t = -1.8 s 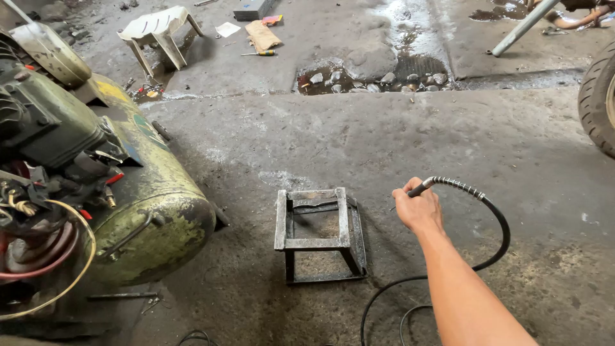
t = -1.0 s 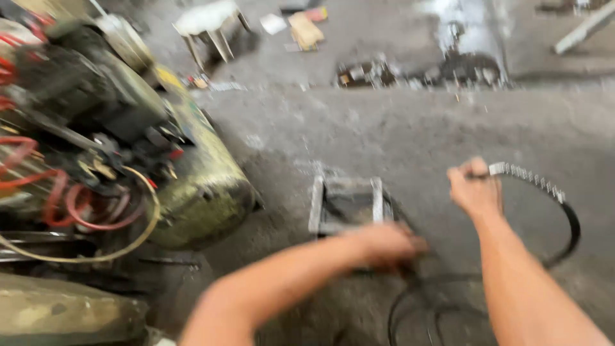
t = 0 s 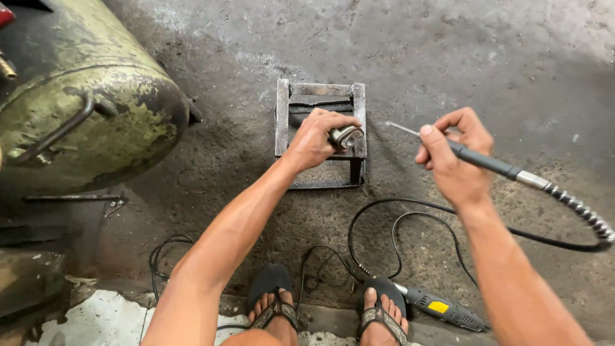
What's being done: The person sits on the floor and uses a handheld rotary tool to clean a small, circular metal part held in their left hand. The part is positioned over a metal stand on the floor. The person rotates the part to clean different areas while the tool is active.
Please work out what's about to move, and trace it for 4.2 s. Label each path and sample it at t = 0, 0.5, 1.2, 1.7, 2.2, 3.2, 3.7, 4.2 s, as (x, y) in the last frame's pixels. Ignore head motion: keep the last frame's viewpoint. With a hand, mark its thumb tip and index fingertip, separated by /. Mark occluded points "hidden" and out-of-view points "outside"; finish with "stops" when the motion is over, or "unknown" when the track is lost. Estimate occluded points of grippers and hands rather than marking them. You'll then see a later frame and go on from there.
rotary tool with flexible shaft: (483, 161) (424, 174) (400, 172) (397, 172) (390, 169) (389, 165) (392, 161) (388, 160)
left hand: (345, 152)/(358, 125) (345, 152)/(355, 121) (346, 164)/(356, 132) stops
right hand: (423, 127)/(430, 130) (380, 145)/(384, 149) (362, 147)/(366, 151) (361, 146)/(364, 151) (357, 145)/(361, 149) (353, 144)/(357, 147) stops

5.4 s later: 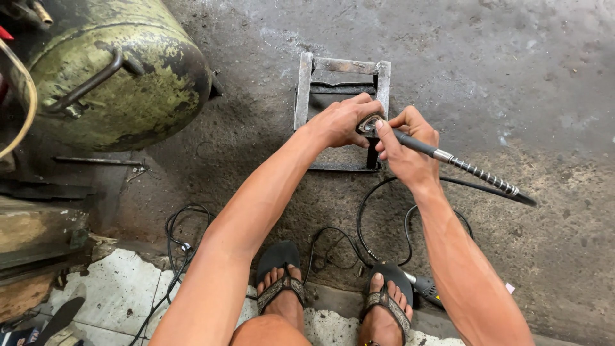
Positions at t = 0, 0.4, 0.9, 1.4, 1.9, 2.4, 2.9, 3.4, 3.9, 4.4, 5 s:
rotary tool with flexible shaft: (416, 145) (419, 146) (425, 144) (412, 145) (415, 137) (420, 137) (412, 141) (405, 153) (413, 144) (416, 139) (408, 133)
small round metal part: (369, 125) (371, 125) (369, 126) (368, 125) (367, 126) (367, 125) (368, 125) (362, 137) (367, 127) stops
right hand: (381, 123)/(384, 128) (382, 122)/(385, 128) (385, 121)/(390, 127) (380, 121)/(382, 128) (378, 119)/(381, 126) (382, 119)/(385, 126) (378, 121)/(382, 128) (376, 129)/(379, 140) (382, 123)/(388, 129) (382, 119)/(387, 126) (378, 116)/(382, 122)

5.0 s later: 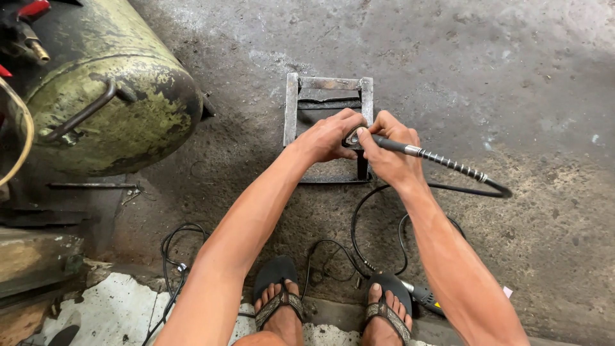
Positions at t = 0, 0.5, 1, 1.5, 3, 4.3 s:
rotary tool with flexible shaft: (390, 144) (390, 145) (383, 150) (377, 152) (399, 140) (417, 150)

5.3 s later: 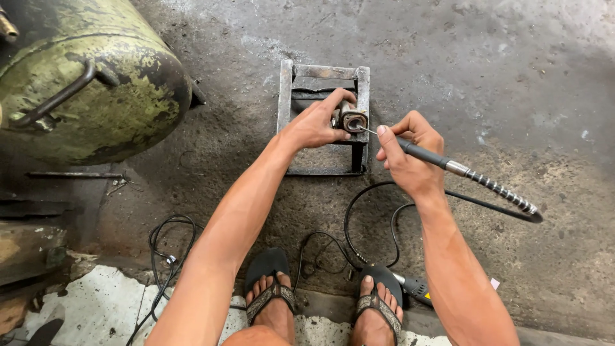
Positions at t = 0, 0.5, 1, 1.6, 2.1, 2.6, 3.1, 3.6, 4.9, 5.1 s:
rotary tool with flexible shaft: (426, 156) (431, 159) (424, 159) (423, 162) (398, 160) (395, 157) (395, 160) (396, 161) (392, 165) (392, 165)
small round metal part: (353, 119) (347, 108) (353, 119) (354, 124) (352, 126) stops
left hand: (347, 139)/(354, 104) (347, 126)/(352, 90) (348, 133)/(367, 90) (348, 148)/(355, 114) (349, 148)/(355, 114) (352, 146)/(369, 117) stops
right hand: (380, 127)/(385, 137) (386, 126)/(390, 135) (380, 129)/(386, 139) (381, 134)/(384, 144) (367, 132)/(369, 140) stops

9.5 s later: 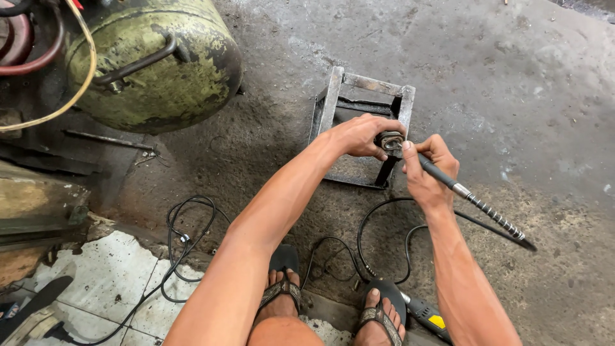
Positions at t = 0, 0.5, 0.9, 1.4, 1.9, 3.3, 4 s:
rotary tool with flexible shaft: (437, 173) (438, 173) (436, 180) (431, 176) (431, 179) (423, 190) (427, 194)
right hand: (406, 142)/(408, 152) (406, 143)/(407, 153) (408, 148)/(410, 158) (408, 146)/(409, 155) (406, 148)/(405, 156) (406, 155)/(406, 162) (405, 157)/(405, 165)

